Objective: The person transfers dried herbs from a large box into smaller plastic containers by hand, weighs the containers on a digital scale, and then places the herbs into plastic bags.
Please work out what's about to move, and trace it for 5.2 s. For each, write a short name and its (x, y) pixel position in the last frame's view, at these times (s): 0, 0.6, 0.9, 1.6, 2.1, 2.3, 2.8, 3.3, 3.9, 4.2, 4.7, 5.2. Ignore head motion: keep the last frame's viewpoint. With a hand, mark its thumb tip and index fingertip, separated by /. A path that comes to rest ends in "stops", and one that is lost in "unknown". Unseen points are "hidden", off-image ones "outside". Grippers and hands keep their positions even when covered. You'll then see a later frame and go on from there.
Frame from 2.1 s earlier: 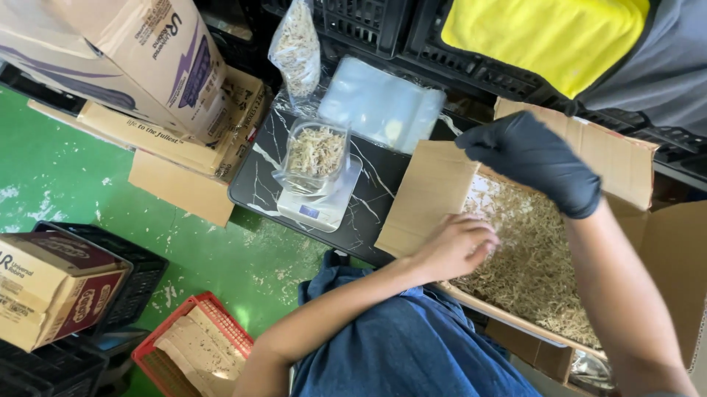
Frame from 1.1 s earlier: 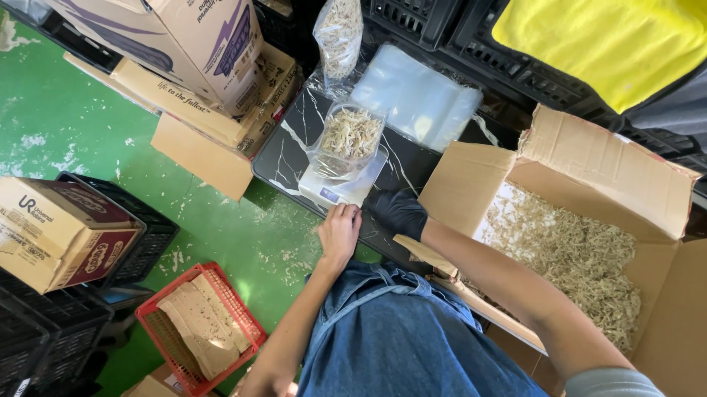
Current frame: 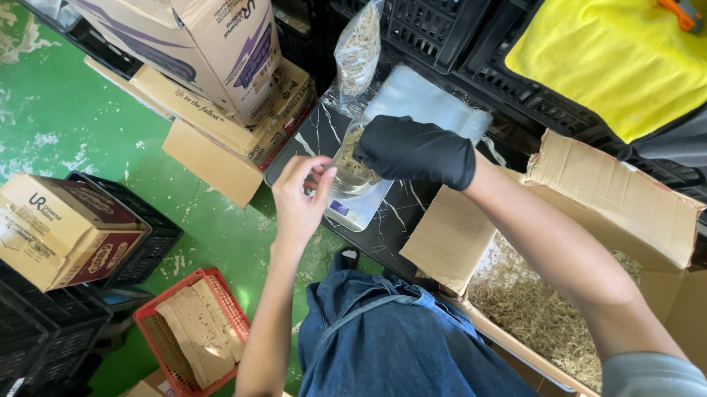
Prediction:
left hand: (334, 168)/(331, 160) (330, 167)/(331, 153) (469, 209)/(480, 204) (511, 245)/(519, 243) (495, 228)/(499, 223) (489, 211)/(500, 218) (405, 186)/(430, 183) (393, 194)/(418, 191) (418, 207)/(439, 206) (427, 213)/(447, 213) (421, 215)/(440, 214) (423, 217)/(441, 216)
right hand: (369, 161)/(382, 169) (376, 157)/(377, 163) (522, 155)/(512, 149) (478, 252)/(484, 236) (518, 252)/(525, 238) (535, 248)/(543, 229) (378, 157)/(377, 142) (368, 139)/(381, 131) (513, 230)/(512, 223) (456, 259)/(464, 250) (459, 275)/(464, 270) (482, 269)/(485, 246)

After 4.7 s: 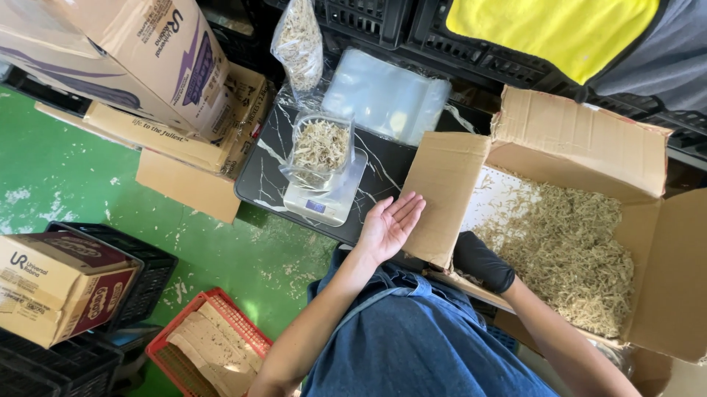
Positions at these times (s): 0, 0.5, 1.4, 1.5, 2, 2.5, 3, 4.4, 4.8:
left hand: (394, 197)/(413, 193) (396, 199)/(415, 195) (366, 193)/(383, 184) (360, 194)/(376, 184) (381, 190)/(397, 182) (445, 198)/(458, 193) (425, 194)/(438, 188) (447, 259)/(428, 236) (452, 264)/(429, 237)
right hand: (446, 248)/(450, 242) (464, 239)/(464, 215) (331, 138)/(317, 123) (318, 148)/(302, 131) (469, 134)/(469, 126) (460, 221)/(463, 205) (463, 240)/(460, 239) (401, 166)/(408, 160) (409, 167)/(417, 164)

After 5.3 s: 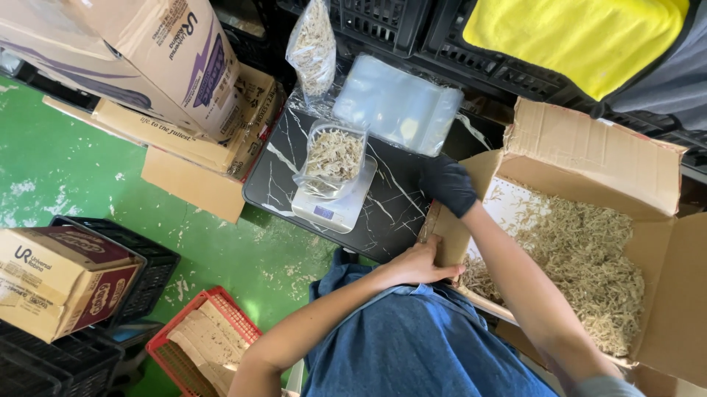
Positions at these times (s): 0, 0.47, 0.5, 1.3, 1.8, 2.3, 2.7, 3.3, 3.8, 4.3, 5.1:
clear zip bag filled with dried herbs: (333, 159) (333, 159) (333, 159) (333, 159) (333, 159) (333, 159) (333, 159) (333, 159) (327, 168) (361, 185) (410, 262)
left hand: (465, 272)/(440, 243) (469, 271)/(440, 242) (469, 271)/(440, 242) (450, 249)/(433, 230) (397, 199)/(416, 196) (365, 203)/(382, 195) (383, 214)/(397, 209) (389, 222)/(402, 216) (357, 231)/(347, 226) (388, 232)/(363, 179) (421, 298)/(409, 244)
right hand: (421, 172)/(434, 173) (473, 262)/(476, 230) (473, 262)/(474, 237) (510, 252)/(507, 225) (460, 192)/(464, 178) (354, 136)/(346, 125) (363, 125)/(363, 123) (372, 153)/(378, 147) (338, 202)/(331, 175) (377, 196)/(371, 176) (392, 231)/(427, 217)

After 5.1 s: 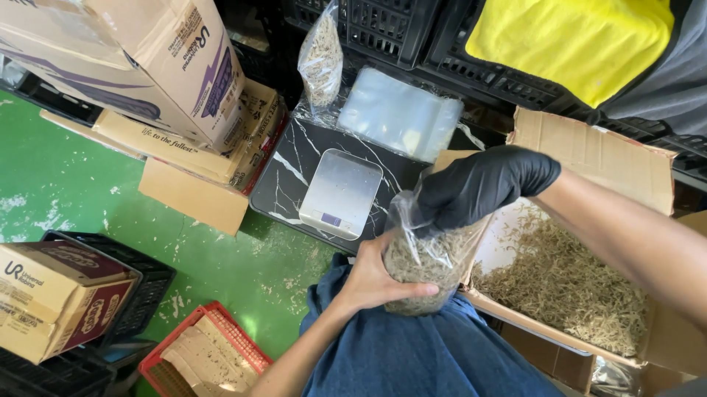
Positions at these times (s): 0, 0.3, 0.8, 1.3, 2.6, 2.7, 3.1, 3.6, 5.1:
clear zip bag filled with dried herbs: (425, 256) (421, 250) (418, 219) (416, 186) (387, 201) (380, 203) (359, 226) (373, 230) (294, 111)
left hand: (437, 291)/(422, 240) (442, 279)/(421, 231) (430, 247)/(415, 200) (400, 199)/(393, 160) (380, 173)/(373, 180) (369, 181)/(369, 183) (347, 213)/(339, 225) (308, 236)/(309, 244) (415, 183)/(418, 177)
right hand: (410, 224)/(442, 210) (425, 224)/(443, 213) (479, 196)/(421, 160) (473, 140)/(467, 94) (374, 167)/(383, 160) (370, 173)/(373, 168) (369, 195)/(365, 197) (406, 196)/(396, 193) (464, 117)/(462, 118)

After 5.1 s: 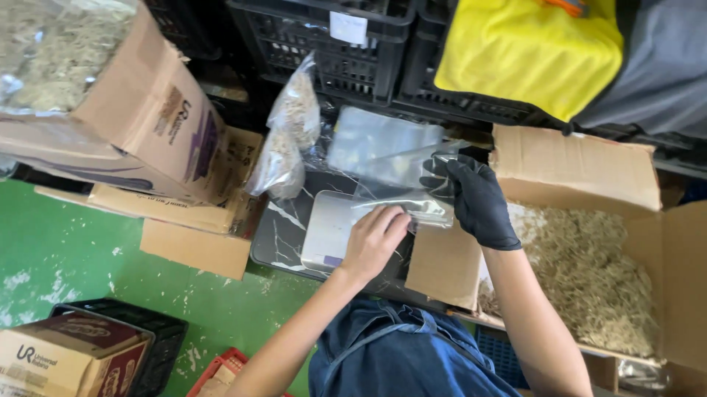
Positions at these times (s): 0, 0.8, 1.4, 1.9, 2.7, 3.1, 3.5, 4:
empty clear zip bag: (411, 187) (475, 244) (472, 232) (530, 209) (574, 279) (520, 223) (483, 243) (536, 247)
left hand: (407, 224)/(409, 217) (508, 267)/(499, 263) (495, 259)/(482, 263) (525, 275)/(521, 267) (546, 202)/(537, 211) (477, 155)/(470, 168) (414, 205)/(416, 207) (562, 354)/(641, 305)
right hand: (442, 157)/(441, 158) (492, 269)/(491, 251) (521, 253)/(529, 242) (557, 218)/(536, 186) (575, 220)/(546, 188) (545, 278)/(547, 225) (519, 317)/(540, 253) (513, 316)/(519, 263)

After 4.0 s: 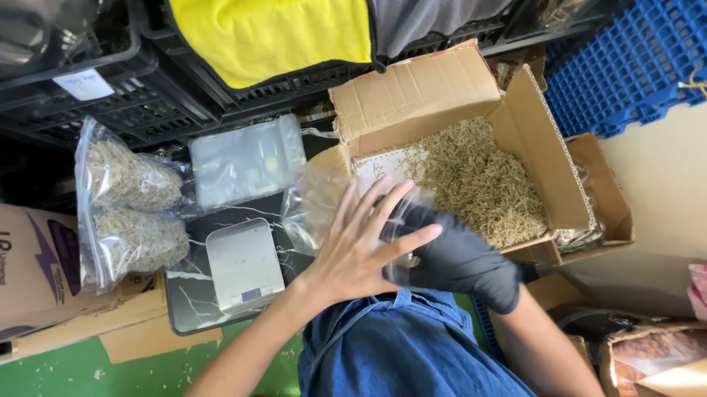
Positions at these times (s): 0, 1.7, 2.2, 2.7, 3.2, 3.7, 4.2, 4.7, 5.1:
empty clear zip bag: (351, 215) (399, 158) (395, 147) (359, 153) (369, 156) (385, 163) (384, 166) (386, 161) (398, 162)
handful of dried herbs: hidden hidden hidden hidden hidden hidden (493, 187) (470, 154) (479, 146)
left hand: (423, 297)/(439, 230) (477, 243)/(474, 133) (419, 191)/(377, 105) (390, 179)/(343, 126) (395, 183)/(356, 130) (409, 203)/(376, 135) (407, 204)/(379, 140) (407, 199)/(386, 142) (422, 197)/(395, 150)
right hand: (363, 288)/(347, 236) (584, 192)/(577, 168) (497, 115)/(488, 115) (433, 159)/(465, 124) (457, 183)/(473, 152) (449, 228)/(485, 166) (473, 203)/(484, 172) (463, 150)/(475, 127) (474, 125)/(484, 97)

